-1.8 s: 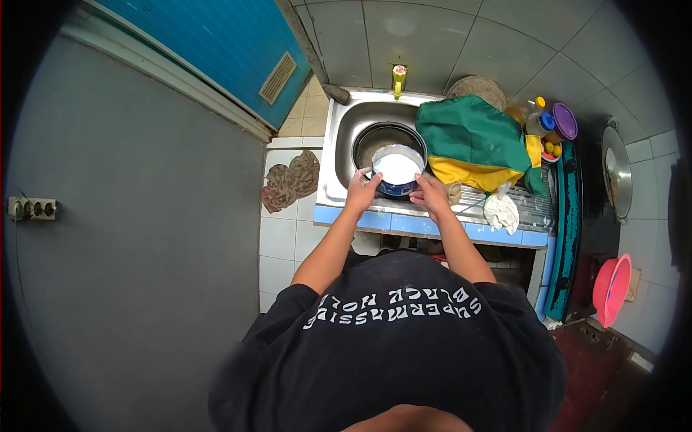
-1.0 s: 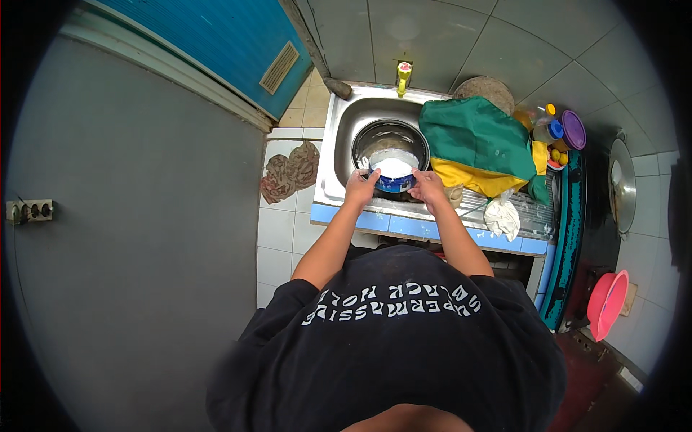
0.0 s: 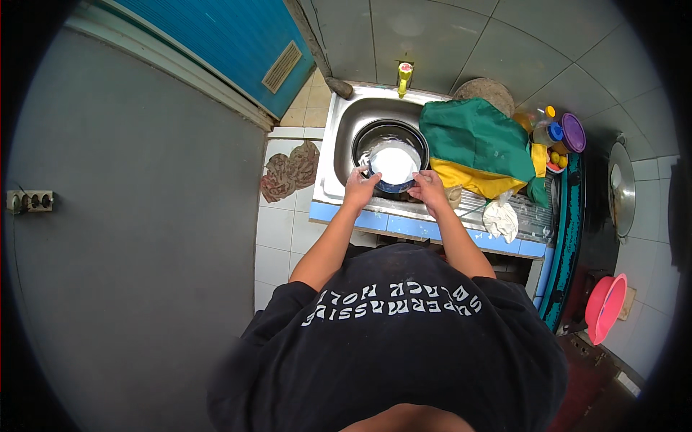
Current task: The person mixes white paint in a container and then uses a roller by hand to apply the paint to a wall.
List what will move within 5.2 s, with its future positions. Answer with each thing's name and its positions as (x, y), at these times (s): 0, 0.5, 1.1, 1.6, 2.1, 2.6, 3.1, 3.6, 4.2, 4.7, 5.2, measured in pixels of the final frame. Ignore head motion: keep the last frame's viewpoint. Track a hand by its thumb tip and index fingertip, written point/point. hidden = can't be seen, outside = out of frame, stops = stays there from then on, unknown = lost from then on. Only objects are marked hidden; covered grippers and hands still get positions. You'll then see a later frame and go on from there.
small blue tub of white paint: (395, 166) (396, 163) (397, 218) (394, 301) (416, 317) (423, 320) (433, 304) (442, 302) stops
long paint roller with orange handle: hidden hidden (462, 286) (462, 286) (462, 286) (462, 286) (456, 290) (452, 291) (449, 334) (433, 334) (432, 334)
left hand: (380, 176)/(368, 171) (379, 180)/(367, 166) (375, 232)/(369, 213) (372, 302)/(374, 286) (399, 316)/(400, 303) (411, 324)/(407, 314) (422, 307)/(420, 297) (434, 299)/(432, 289) (437, 299)/(435, 287) (431, 302)/(431, 286) (431, 305)/(431, 289)
right hand: (414, 173)/(418, 174) (415, 176)/(422, 170) (412, 242)/(421, 235) (399, 322)/(409, 316) (422, 354)/(427, 348) (440, 349)/(446, 348) (451, 334)/(463, 329) (438, 337)/(444, 337) (411, 371)/(416, 371) (400, 375)/(403, 376) (403, 372)/(411, 369)

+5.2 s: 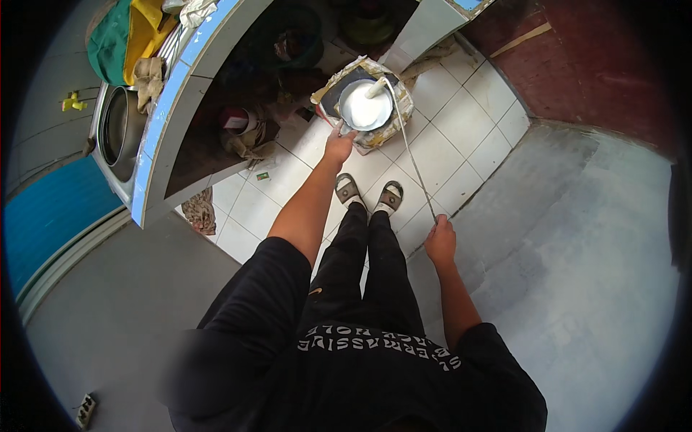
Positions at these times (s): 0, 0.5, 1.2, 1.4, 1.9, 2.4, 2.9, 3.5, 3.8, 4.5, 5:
long paint roller with orange handle: (411, 154) (409, 153) (416, 166) (408, 158) (410, 160) (409, 152) (406, 150) (405, 163) (418, 150) (419, 171) (416, 169)
left hand: (357, 132)/(342, 120) (364, 127)/(354, 118) (365, 131)/(352, 119) (365, 130)/(352, 117) (367, 127)/(354, 117) (346, 111)/(338, 105) (357, 120)/(343, 112) stops
right hand: (437, 229)/(441, 217) (425, 204)/(426, 199) (434, 220)/(437, 210) (435, 213)/(436, 198) (434, 213)/(436, 200) (435, 207)/(436, 193) (431, 197)/(432, 185) (437, 221)/(437, 208) (445, 209)/(446, 195) (440, 231)/(443, 217) (438, 227)/(441, 215)

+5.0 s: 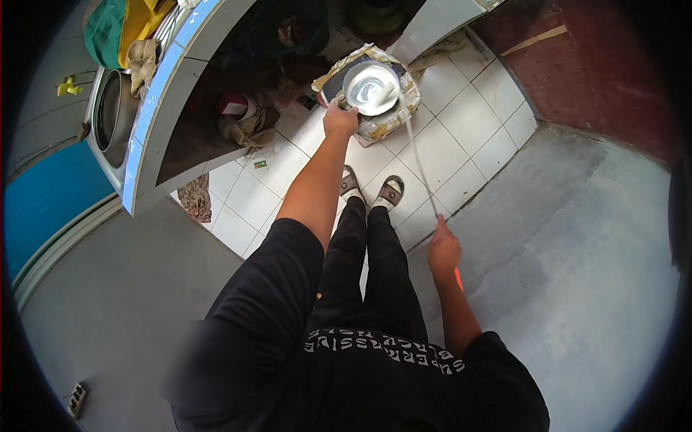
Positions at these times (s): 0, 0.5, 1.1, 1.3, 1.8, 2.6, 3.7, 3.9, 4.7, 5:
long paint roller with orange handle: (419, 165) (424, 166) (417, 153) (419, 147) (406, 153) (421, 147) (419, 156) (414, 154) (423, 149) (411, 154)
right hand: (439, 228)/(442, 215) (445, 233)/(449, 219) (440, 218)/(441, 201) (440, 215)/(442, 195) (442, 214)/(443, 194) (445, 208)/(444, 190) (444, 212)/(445, 200) (441, 213)/(442, 202) (446, 207)/(447, 195) (446, 213)/(446, 200)

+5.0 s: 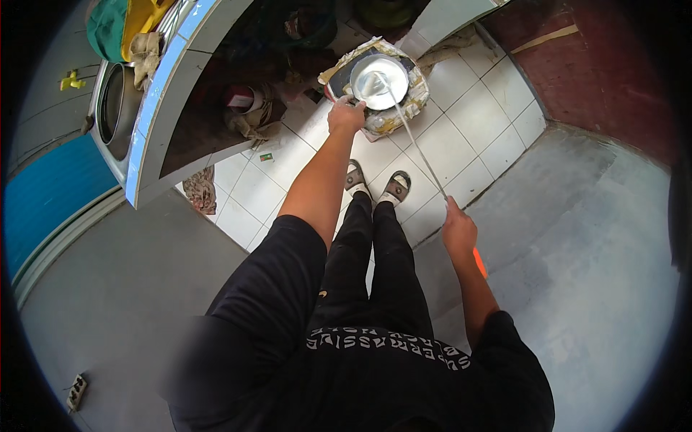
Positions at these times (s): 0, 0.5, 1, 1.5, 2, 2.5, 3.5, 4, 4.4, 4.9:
long paint roller with orange handle: (418, 150) (418, 155) (419, 147) (429, 136) (428, 147) (425, 152) (410, 159) stops
left hand: (365, 103)/(352, 98) (366, 103)/(353, 99) (367, 104)/(353, 100) (368, 103)/(355, 98) (367, 104)/(355, 100) (368, 104)/(354, 100) (411, 133)/(402, 137) (411, 126)/(404, 130) (413, 130)/(406, 135) (415, 135)/(409, 138)
right hand: (453, 211)/(453, 198) (454, 215)/(455, 202) (452, 203)/(453, 190) (454, 192)/(455, 180) (455, 209)/(455, 201) (445, 208)/(444, 200) (425, 219)/(423, 195) (427, 213)/(424, 189) (430, 217)/(427, 194) (432, 224)/(429, 200)

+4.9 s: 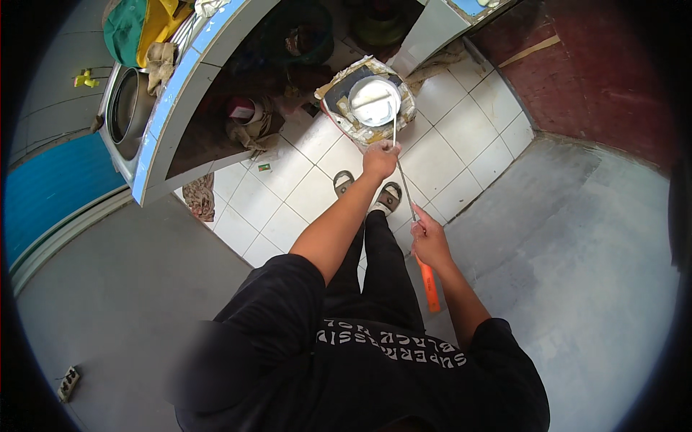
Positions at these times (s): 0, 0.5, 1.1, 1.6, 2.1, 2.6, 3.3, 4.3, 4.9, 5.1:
long paint roller with orange handle: (400, 167) (402, 170) (399, 169) (410, 172) (415, 179) (411, 185) (452, 316) (385, 291) (385, 287) (384, 279)
left hand: (400, 145)/(395, 148) (402, 149)/(396, 152) (398, 145)/(393, 147) (407, 145)/(401, 148) (411, 164)/(408, 167) (412, 183)/(409, 184) (455, 270)/(452, 264) (473, 280)/(474, 268) (450, 279)/(453, 271) (451, 268)/(454, 258)
right hand: (415, 225)/(412, 204) (417, 228)/(415, 207) (416, 241)/(426, 216) (426, 257)/(426, 250) (426, 264)/(425, 265) (406, 288)/(406, 287) (380, 357)/(376, 353) (371, 260)/(369, 253) (379, 259)/(373, 250) (384, 256)/(378, 246)

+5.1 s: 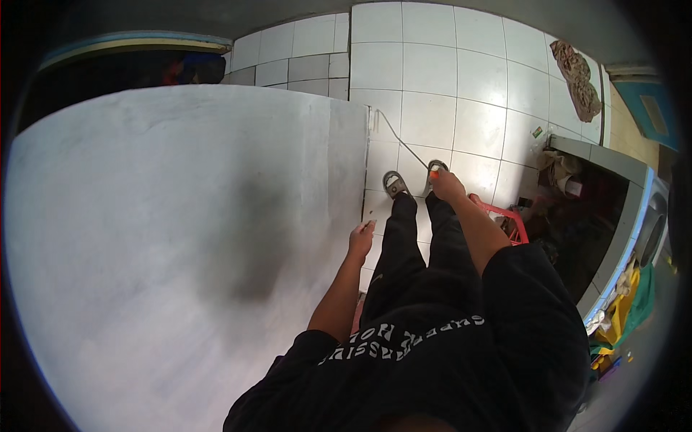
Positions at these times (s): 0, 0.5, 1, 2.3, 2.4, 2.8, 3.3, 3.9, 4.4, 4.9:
long paint roller with orange handle: (404, 145) (395, 135) (395, 145) (396, 139) (390, 139) (394, 145) (396, 144) (404, 139) (400, 133) (393, 122)
left hand: (375, 222)/(376, 225) (384, 196)/(381, 196) (381, 216)/(378, 215) (383, 220)/(381, 220) (381, 223)/(379, 223) (383, 222)/(381, 221) (388, 216)/(386, 215) (383, 207)/(379, 206) (379, 215)/(376, 214) (390, 206)/(388, 205)
right hand: (432, 178)/(439, 175) (410, 153)/(416, 154) (421, 165)/(429, 166) (408, 151)/(412, 158) (405, 150)/(409, 157) (426, 163)/(434, 167) (416, 161)/(424, 163) (445, 158)/(449, 157) (433, 156)/(438, 153) (408, 140)/(424, 143)

